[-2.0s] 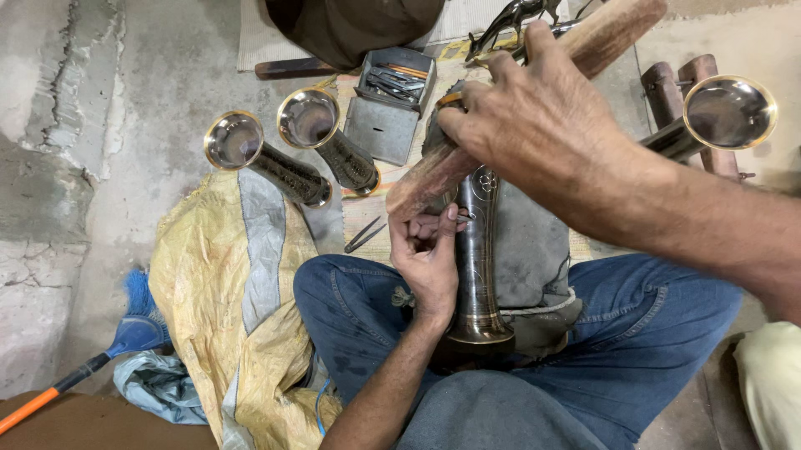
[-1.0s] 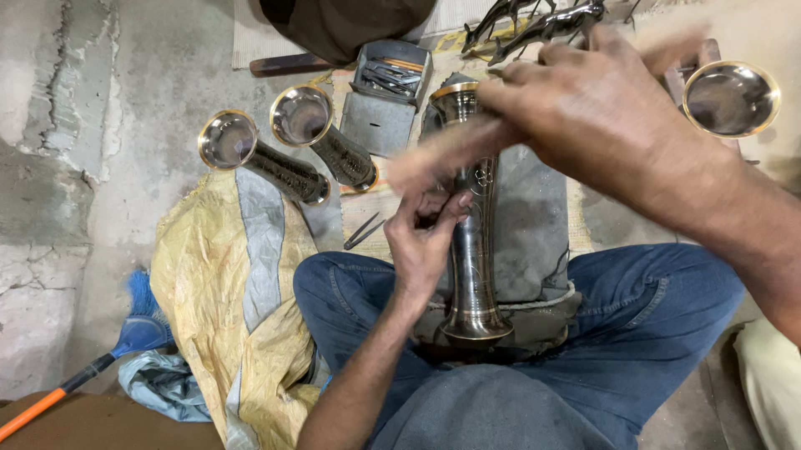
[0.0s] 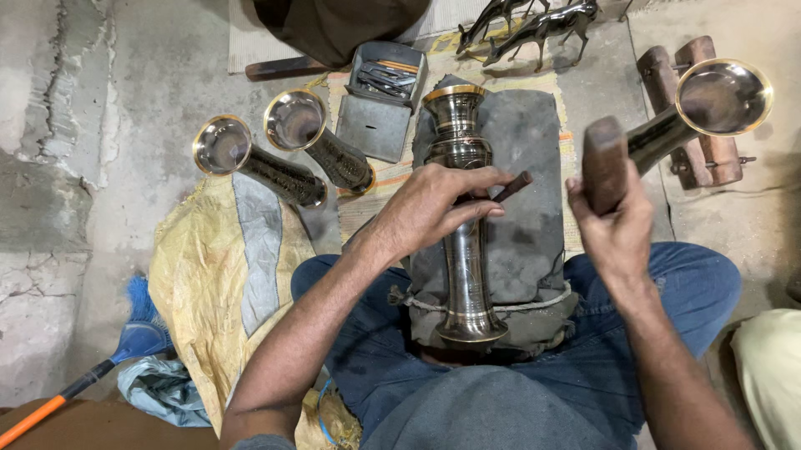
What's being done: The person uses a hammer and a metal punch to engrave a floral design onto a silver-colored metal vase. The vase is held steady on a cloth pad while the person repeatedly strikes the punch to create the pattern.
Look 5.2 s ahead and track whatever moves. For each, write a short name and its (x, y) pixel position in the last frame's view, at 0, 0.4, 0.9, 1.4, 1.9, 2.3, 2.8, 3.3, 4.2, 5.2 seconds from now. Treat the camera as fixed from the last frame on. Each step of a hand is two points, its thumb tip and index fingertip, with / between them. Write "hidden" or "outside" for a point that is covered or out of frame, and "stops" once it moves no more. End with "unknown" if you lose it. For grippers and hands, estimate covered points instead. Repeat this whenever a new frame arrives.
wooden block mallet: (605, 172) (612, 204) (551, 179) (513, 109) (516, 91) (506, 103) (502, 118) (528, 111) (574, 139) (638, 167)
thin metal punch: (503, 194) (506, 214) (448, 187) (436, 192) (435, 205) (432, 209) (433, 195) (440, 199) (460, 185) (504, 191)
left hand: (496, 215)/(507, 181) (501, 232)/(521, 200) (453, 199)/(444, 170) (448, 199)/(436, 178) (443, 203)/(429, 192) (444, 207)/(423, 202) (445, 197)/(425, 181) (454, 201)/(433, 198) (477, 199)/(463, 179) (501, 211)/(517, 176)
right hand: (570, 198)/(586, 182) (571, 201)/(593, 200) (555, 191)/(560, 166) (507, 124)/(490, 86) (469, 119)/(466, 97) (468, 126)/(458, 108) (457, 169)/(468, 72) (520, 125)/(501, 87) (560, 147)/(570, 121) (577, 182)/(591, 181)

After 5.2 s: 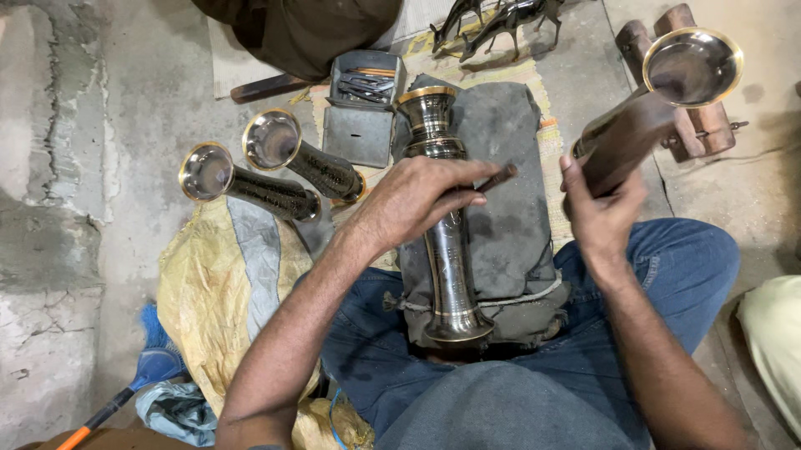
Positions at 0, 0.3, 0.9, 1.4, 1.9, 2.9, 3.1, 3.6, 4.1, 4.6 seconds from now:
wooden block mallet: (622, 146) (561, 177) (546, 116) (493, 116) (523, 118) (480, 120) (463, 117) (442, 119) (495, 106) (471, 108)
thin metal punch: (486, 185) (479, 187) (432, 187) (424, 197) (429, 209) (398, 208) (381, 211) (382, 209) (416, 199) (415, 200)
left hand: (484, 206)/(497, 169) (473, 206)/(484, 171) (450, 192)/(436, 177) (436, 207)/(415, 198) (444, 214)/(424, 212) (409, 209)/(393, 192) (395, 212)/(379, 199) (391, 208)/(376, 194) (425, 203)/(406, 179) (427, 202)/(404, 193)
right hand: (562, 168)/(577, 165) (559, 179)/(566, 166) (522, 123)/(523, 98) (483, 123)/(464, 102) (478, 138)/(453, 114) (441, 159)/(461, 67) (427, 166)/(450, 69) (420, 177)/(435, 73) (467, 155)/(478, 84) (458, 113)/(438, 93)

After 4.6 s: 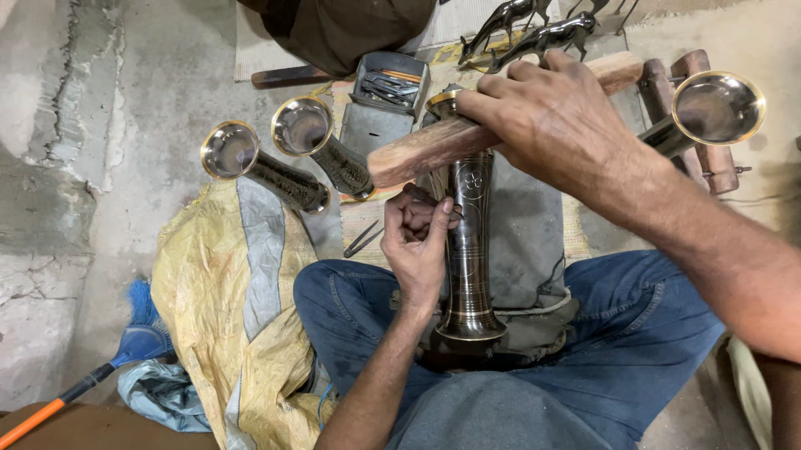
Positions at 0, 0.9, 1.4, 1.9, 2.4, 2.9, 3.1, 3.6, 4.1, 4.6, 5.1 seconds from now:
wooden block mallet: (504, 120) (576, 166) (593, 214) (577, 215) (559, 125) (533, 112) (518, 105) (518, 108) (555, 114) (576, 132) (582, 146)
thin metal punch: (433, 204) (484, 185) (499, 203) (496, 214) (449, 194) (435, 204) (436, 198) (436, 199) (444, 190) (458, 181) (462, 183)
left hand: (445, 207)/(423, 195) (484, 210)/(488, 169) (493, 223)/(510, 188) (486, 231)/(509, 203) (461, 204)/(447, 178) (449, 205)/(431, 207) (448, 201)/(432, 199) (449, 202)/(432, 206) (456, 199)/(435, 183) (472, 195)/(456, 166) (476, 199)/(465, 166)
right hand: (490, 124)/(474, 102) (574, 180)/(588, 161) (582, 216)/(599, 207) (579, 202)/(597, 191) (532, 141)/(533, 118) (503, 124)/(481, 105) (499, 114)/(485, 93) (492, 120)/(477, 100) (525, 117)/(514, 92) (560, 149)/(577, 122) (574, 158)/(588, 141)

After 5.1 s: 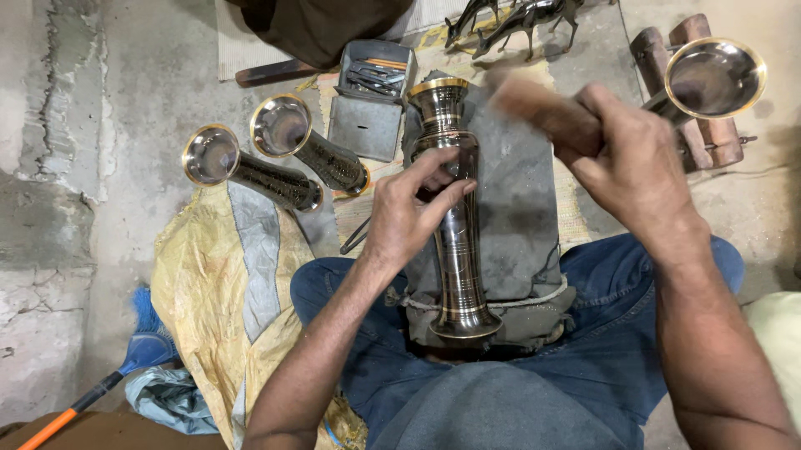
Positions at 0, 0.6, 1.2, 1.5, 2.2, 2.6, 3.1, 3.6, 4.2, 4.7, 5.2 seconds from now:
wooden block mallet: (573, 127) (607, 161) (591, 177) (587, 160) (592, 165) (548, 104) (520, 96) (544, 94) (503, 96) (552, 104) (567, 144)
thin metal punch: (451, 174) (496, 180) (484, 176) (482, 174) (485, 181) (444, 176) (433, 179) (436, 180) (431, 190) (438, 187) (480, 180)
left hand: (466, 190)/(453, 155) (487, 201)/(496, 166) (483, 203)/(492, 168) (476, 201)/(486, 162) (477, 207)/(490, 172) (450, 187)/(441, 152) (443, 185)/(427, 157) (447, 190)/(429, 166) (442, 199)/(420, 175) (449, 197)/(433, 180) (477, 209)/(477, 168)
right hand: (565, 141)/(578, 122) (571, 190)/(583, 171) (572, 183)/(592, 167) (572, 174)/(593, 157) (573, 163)/(595, 146) (535, 119)/(549, 93) (510, 110)/(507, 82) (514, 102)/(495, 79) (482, 114)/(481, 78) (521, 115)/(518, 96) (558, 166)/(574, 147)

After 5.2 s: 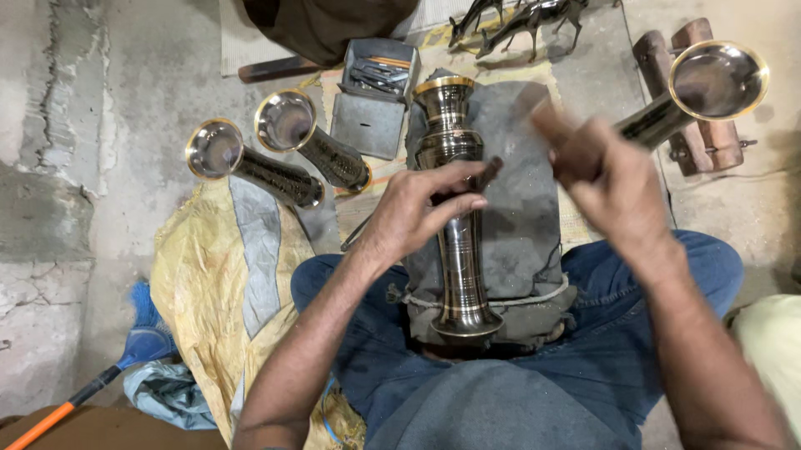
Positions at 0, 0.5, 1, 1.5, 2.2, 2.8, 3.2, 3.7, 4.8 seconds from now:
wooden block mallet: (569, 144) (581, 217) (552, 184) (639, 142) (585, 178) (540, 114) (500, 87) (439, 113) (480, 107)
thin metal punch: (483, 179) (502, 213) (467, 181) (478, 185) (480, 197) (445, 185) (424, 192) (415, 209) (427, 204)
left hand: (479, 207)/(480, 167) (492, 229)/(512, 200) (466, 207)/(473, 178) (468, 211)/(480, 173) (468, 218)/(484, 184) (449, 199)/(442, 170) (434, 197)/(420, 176) (429, 207)/(414, 203) (439, 204)/(421, 205)
right hand: (561, 166)/(577, 148) (570, 204)/(588, 205) (558, 204)/(568, 178) (574, 155)/(597, 151) (578, 173)/(586, 159) (538, 135)/(533, 108) (482, 109)/(480, 95) (433, 121)/(401, 102) (470, 121)/(445, 93)

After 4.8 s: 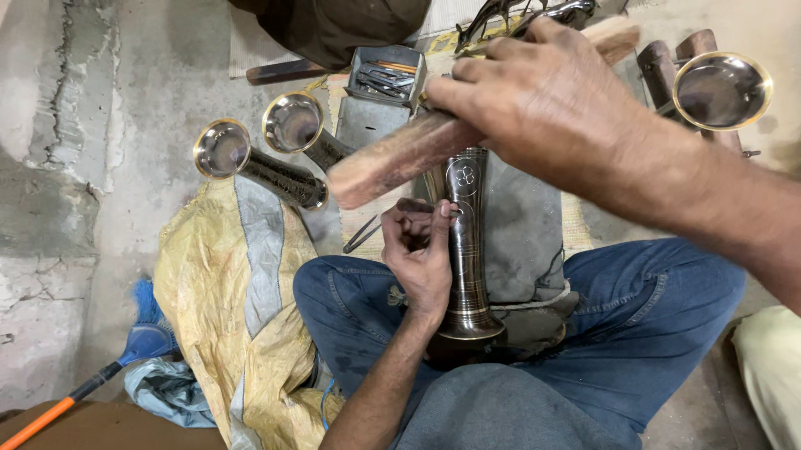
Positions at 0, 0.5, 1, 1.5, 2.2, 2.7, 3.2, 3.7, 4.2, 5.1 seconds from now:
wooden block mallet: (486, 112) (566, 100) (568, 132) (567, 184) (619, 222) (572, 243) (484, 130) (546, 146) (620, 211) (571, 193)
thin metal punch: (431, 207) (444, 195) (467, 184) (500, 187) (511, 215) (501, 236) (420, 170) (495, 176) (511, 208) (498, 194)
left hand: (442, 208)/(424, 209) (455, 198)/(442, 184) (478, 202)/(468, 167) (495, 209)/(501, 176) (493, 232)/(519, 207) (475, 239)/(504, 229) (426, 181)/(421, 155) (492, 199)/(492, 166) (492, 224)/(519, 204) (492, 214)/(510, 184)
right hand: (476, 127)/(451, 98) (529, 113)/(508, 93) (557, 155)/(570, 125) (567, 196)/(584, 181) (578, 205)/(599, 204) (574, 204)/(592, 210) (445, 180)/(481, 73) (528, 177)/(557, 137) (580, 196)/(587, 201) (570, 195)/(580, 188)

